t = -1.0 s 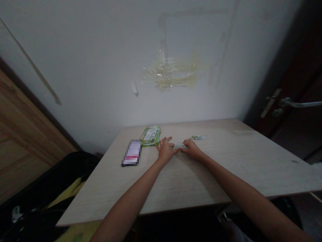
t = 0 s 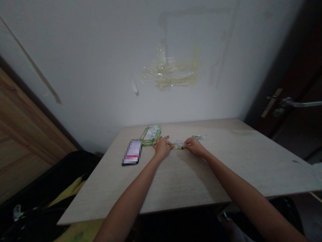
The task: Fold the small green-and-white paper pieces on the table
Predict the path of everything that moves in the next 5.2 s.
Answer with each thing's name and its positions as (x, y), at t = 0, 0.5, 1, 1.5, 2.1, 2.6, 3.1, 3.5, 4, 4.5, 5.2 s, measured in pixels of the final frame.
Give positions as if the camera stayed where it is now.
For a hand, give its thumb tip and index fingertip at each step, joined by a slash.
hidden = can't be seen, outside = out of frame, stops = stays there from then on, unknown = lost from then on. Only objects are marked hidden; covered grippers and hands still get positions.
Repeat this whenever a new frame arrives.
left hand: (174, 146)/(173, 147) (172, 145)/(170, 145) (170, 145)/(171, 145) (170, 143)/(169, 143) (168, 142)/(168, 142) (171, 145)/(172, 145) (174, 146)/(172, 144) (175, 149)/(175, 144) (177, 149)/(177, 145) stops
right hand: (183, 146)/(183, 148) (183, 146)/(183, 147) (186, 145)/(183, 144) (186, 143)/(184, 141) (186, 142)/(184, 141) (182, 148)/(181, 145) (185, 148)/(179, 148) (185, 146)/(180, 144) (183, 146)/(181, 146) (184, 146)/(184, 145) (185, 146)/(185, 146)

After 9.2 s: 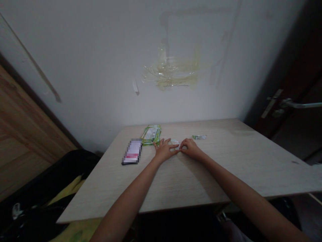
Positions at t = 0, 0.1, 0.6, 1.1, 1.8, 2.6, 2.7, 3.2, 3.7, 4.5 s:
left hand: (180, 151)/(178, 146) (180, 151)/(178, 146) (180, 150)/(178, 146) (179, 151)/(178, 146) (180, 150)/(178, 146) (180, 150)/(177, 145) (180, 151)/(178, 145) (178, 150)/(177, 144) (175, 146)/(174, 144) (174, 147)/(176, 145)

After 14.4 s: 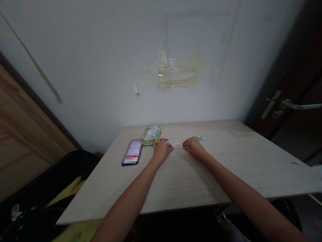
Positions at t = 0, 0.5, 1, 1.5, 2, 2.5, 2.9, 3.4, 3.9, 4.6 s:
left hand: (173, 148)/(172, 147) (174, 147)/(173, 148) (173, 146)/(172, 148) (173, 145)/(171, 145) (174, 146)/(175, 143) (177, 148)/(179, 147) (179, 151)/(180, 148) stops

